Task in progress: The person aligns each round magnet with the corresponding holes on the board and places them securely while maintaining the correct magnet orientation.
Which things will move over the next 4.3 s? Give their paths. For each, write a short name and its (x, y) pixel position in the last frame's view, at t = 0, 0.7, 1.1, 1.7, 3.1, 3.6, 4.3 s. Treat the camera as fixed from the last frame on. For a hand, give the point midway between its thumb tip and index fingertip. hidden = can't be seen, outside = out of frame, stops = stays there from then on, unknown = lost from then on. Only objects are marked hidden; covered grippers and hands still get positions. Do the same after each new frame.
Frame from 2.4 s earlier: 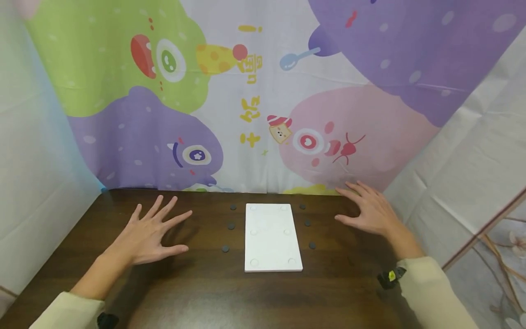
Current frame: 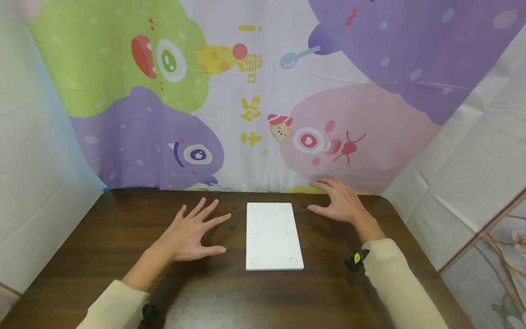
left hand: (227, 228) (241, 230) (247, 234) (253, 241) (256, 245) stops
right hand: (305, 194) (298, 195) (295, 195) (294, 197) (292, 202) (293, 204) (296, 206)

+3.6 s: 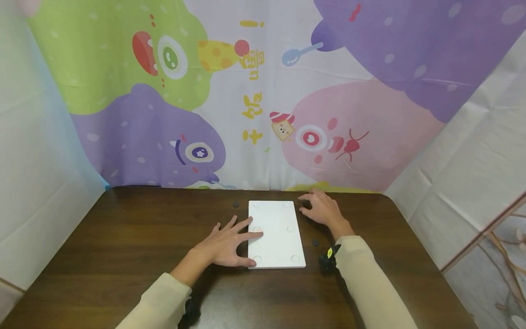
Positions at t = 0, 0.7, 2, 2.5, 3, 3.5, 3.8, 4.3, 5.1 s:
small round black magnet: (305, 205) (305, 205) (306, 206) (306, 205) (309, 203) (309, 202) (307, 202) (302, 202) (291, 202)
right hand: (295, 202) (298, 205) (299, 204) (299, 204) (302, 201) (301, 200) (300, 200) (296, 201) (284, 201)

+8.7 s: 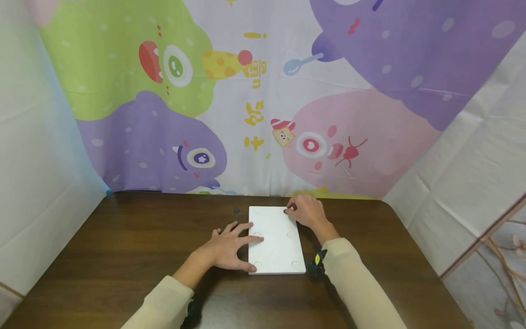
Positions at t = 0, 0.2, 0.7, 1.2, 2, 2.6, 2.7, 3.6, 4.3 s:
right hand: (283, 208) (286, 208) (289, 209) (293, 211) (297, 212) (300, 215) (301, 216) (302, 222) (303, 224)

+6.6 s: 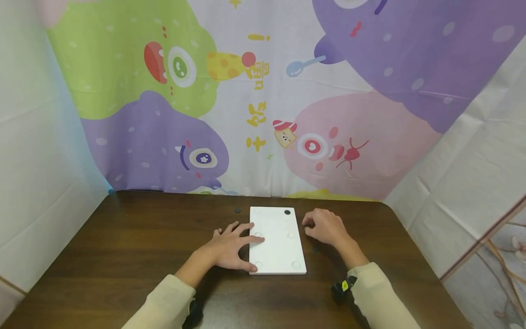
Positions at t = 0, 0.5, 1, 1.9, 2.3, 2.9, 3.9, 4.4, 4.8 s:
small round black magnet: (307, 227) (304, 228) (299, 228) (293, 230) stops
right hand: (301, 224) (299, 227) (294, 226) (287, 228) (287, 229) stops

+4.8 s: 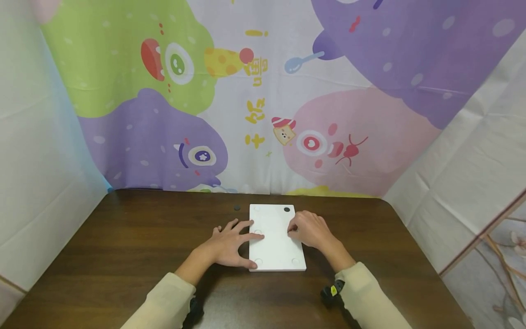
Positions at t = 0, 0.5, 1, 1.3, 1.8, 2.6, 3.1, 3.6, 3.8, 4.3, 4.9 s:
right hand: (285, 230) (286, 228) (290, 228) (292, 229) (297, 232) (303, 236) (303, 235) (306, 241) stops

